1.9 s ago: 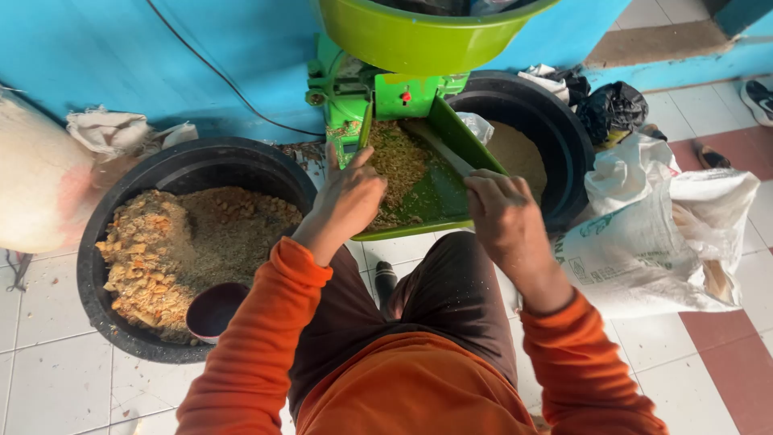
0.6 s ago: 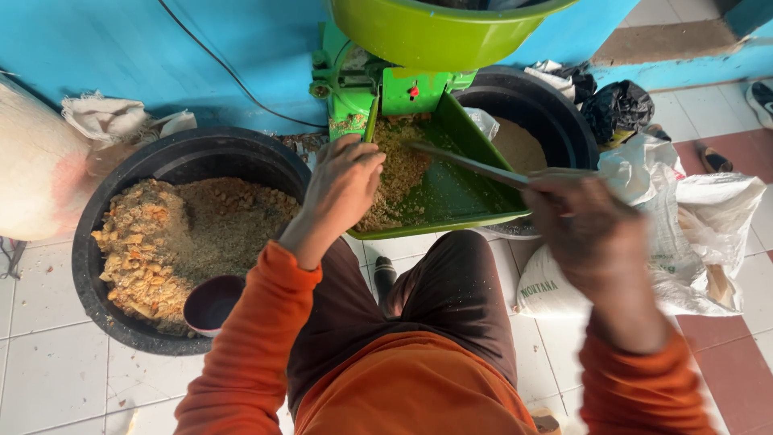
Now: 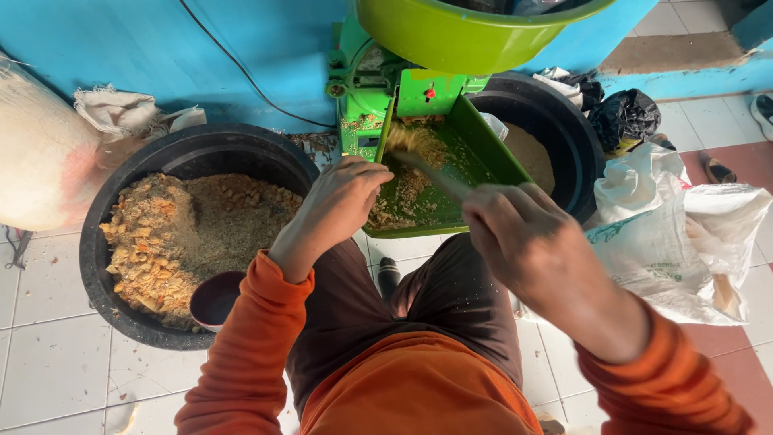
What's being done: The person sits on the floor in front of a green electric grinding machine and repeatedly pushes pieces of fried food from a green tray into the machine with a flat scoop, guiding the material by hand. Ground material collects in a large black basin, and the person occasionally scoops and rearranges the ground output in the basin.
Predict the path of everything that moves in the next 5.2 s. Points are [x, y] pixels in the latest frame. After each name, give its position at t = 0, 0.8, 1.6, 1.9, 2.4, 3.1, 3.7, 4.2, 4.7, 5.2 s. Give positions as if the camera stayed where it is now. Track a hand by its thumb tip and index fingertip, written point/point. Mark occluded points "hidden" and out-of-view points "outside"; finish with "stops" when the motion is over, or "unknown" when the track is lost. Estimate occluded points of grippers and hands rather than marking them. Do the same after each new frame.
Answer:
flat wooden spatula: [447, 184] [461, 167] [472, 156] [512, 175] [461, 123] [406, 68] [387, 80] [381, 92] [388, 88] [374, 93]
left hand: [377, 187]/[389, 173] [382, 191]/[371, 201] [398, 189]/[400, 189] [407, 168]/[401, 166] [461, 151]/[477, 118] [424, 94]/[422, 81] [405, 106]/[404, 97] [402, 115]/[398, 106] [406, 126]/[401, 106] [392, 134]/[390, 117]
right hand: [462, 215]/[468, 200] [478, 202]/[481, 194] [487, 194]/[490, 187] [550, 196]/[564, 187] [529, 170]/[537, 159] [413, 211]/[387, 197] [452, 221]/[425, 221] [463, 210]/[466, 168] [427, 168]/[426, 150] [416, 200]/[403, 187]

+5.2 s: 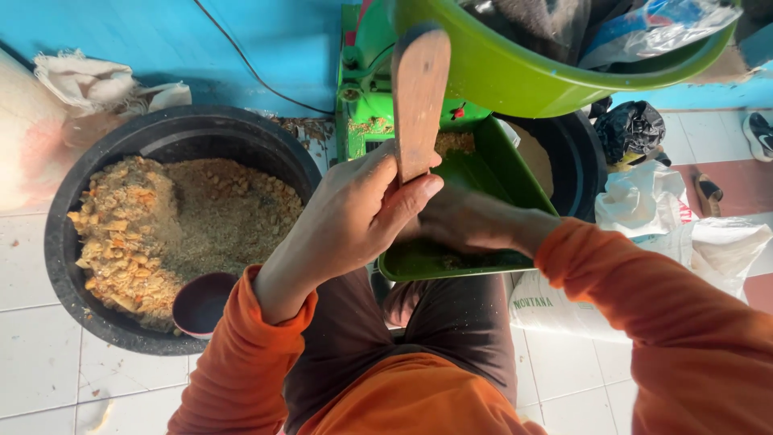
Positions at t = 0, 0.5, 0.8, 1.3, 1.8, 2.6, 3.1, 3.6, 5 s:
flat wooden spatula: [415, 133] [414, 147] [409, 142] [441, 143] [508, 151] [577, 216] [542, 207] [526, 198] [532, 217]
left hand: [433, 185]/[430, 161] [436, 192]/[433, 166] [435, 186]/[430, 161] [456, 189]/[451, 163] [508, 194]/[479, 180] [462, 190]/[477, 171] [428, 209]/[424, 213] [430, 208]/[430, 213] [430, 213]/[434, 215]
right hand: [429, 223]/[415, 206] [425, 175]/[415, 154] [434, 182]/[432, 146] [433, 205]/[425, 173] [470, 187]/[470, 170] [611, 216]/[675, 212] [571, 234]/[609, 237] [543, 222]/[576, 228] [569, 251]/[598, 255]

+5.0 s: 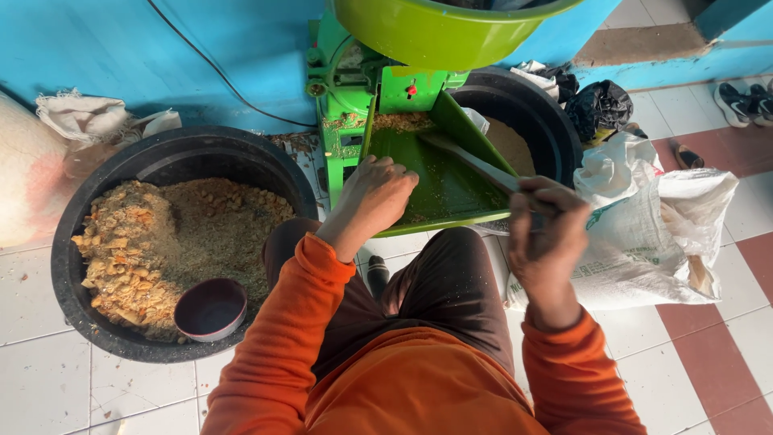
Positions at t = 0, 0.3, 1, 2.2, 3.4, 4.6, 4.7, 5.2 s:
flat wooden spatula: [483, 168] [467, 155] [467, 161] [474, 168] [432, 154] [433, 162] [433, 150] [452, 151]
right hand: [519, 194]/[543, 192] [490, 183]/[511, 180] [506, 198]/[528, 195] [503, 201]/[524, 201] [451, 193]/[467, 186] [460, 200]/[475, 194] [451, 186]/[465, 180] [475, 184]/[489, 179]

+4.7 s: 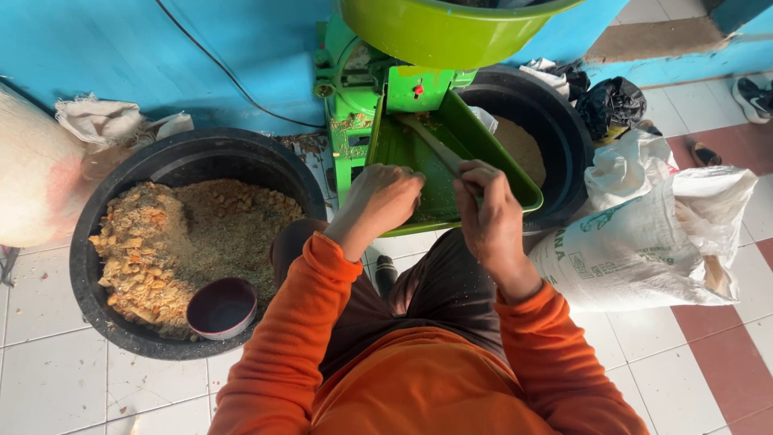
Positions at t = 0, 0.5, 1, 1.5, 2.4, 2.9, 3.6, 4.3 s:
flat wooden spatula: [440, 149] [460, 150] [448, 149] [455, 145] [436, 155] [451, 147] [443, 147] [459, 163]
right hand: [458, 185]/[472, 179] [483, 183]/[496, 178] [469, 180]/[484, 177] [474, 178]/[487, 174] [456, 191]/[468, 185] [475, 189]/[483, 186] [460, 178]/[468, 172] [490, 203]/[499, 199]

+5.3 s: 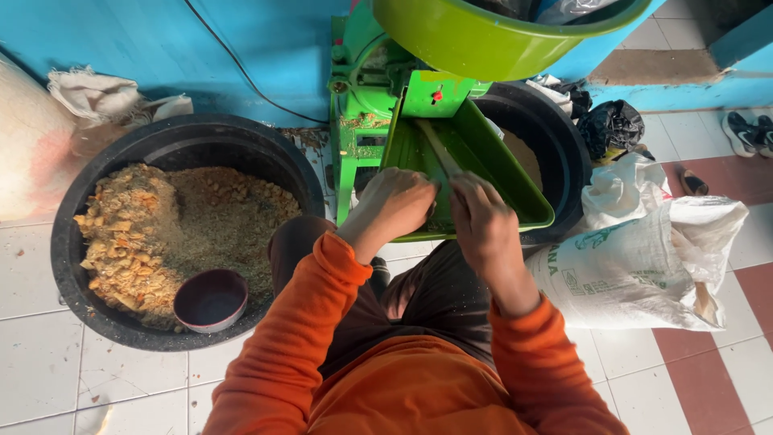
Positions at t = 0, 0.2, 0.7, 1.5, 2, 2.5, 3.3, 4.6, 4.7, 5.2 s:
flat wooden spatula: [444, 158] [455, 158] [497, 177] [515, 184] [498, 183] [477, 168] [468, 167] [440, 108] [403, 108] hidden
small maroon bowl: [210, 301] [210, 301] [210, 301] [210, 301] [210, 301] [210, 301] [210, 301] [210, 301] [211, 299] [244, 266]
left hand: [426, 199]/[422, 197] [429, 201]/[422, 197] [424, 198]/[416, 201] [426, 200]/[414, 206] [430, 190]/[420, 193] [428, 193]/[418, 193] [429, 189]/[415, 193] [159, 275]/[146, 276] [176, 281]/[142, 284] [205, 285]/[205, 280]
right hand: [459, 197]/[459, 183] [471, 197]/[472, 182] [546, 219]/[549, 210] [581, 210]/[590, 202] [555, 218]/[564, 204] [534, 223]/[550, 189] [519, 213]/[514, 195] [496, 163]/[504, 142] [417, 220]/[422, 194] [250, 263]/[257, 263]

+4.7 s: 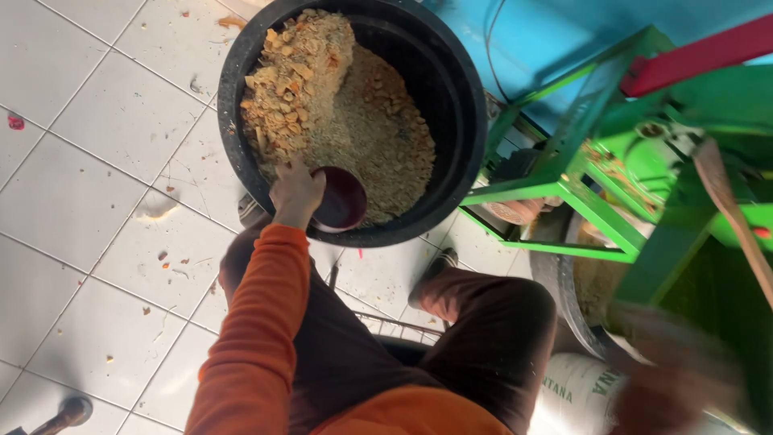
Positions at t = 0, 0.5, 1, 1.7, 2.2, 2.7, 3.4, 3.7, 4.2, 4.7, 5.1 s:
small maroon bowl: [336, 199] [367, 184] [375, 64] [402, 140] [376, 108] [364, 76] [387, 168] [378, 92] [417, 149] [350, 57] [370, 107]
left hand: [324, 164]/[294, 143] [334, 180]/[333, 173] [365, 192]/[340, 160] [370, 189]/[350, 162] [375, 189]/[354, 156] [375, 188]/[354, 160] [379, 189]/[361, 156] [378, 197]/[359, 167] [381, 197]/[363, 166] [381, 196]/[363, 162] [384, 201]/[366, 171]
right hand: [630, 322]/[664, 309] [384, 192]/[378, 190] [367, 85]/[384, 42] [408, 151]/[405, 111] [383, 128]/[357, 95] [369, 97]/[361, 52] [389, 178]/[377, 146] [384, 110]/[368, 67] [413, 162]/[418, 125] [357, 82]/[345, 40] [383, 130]/[364, 93]

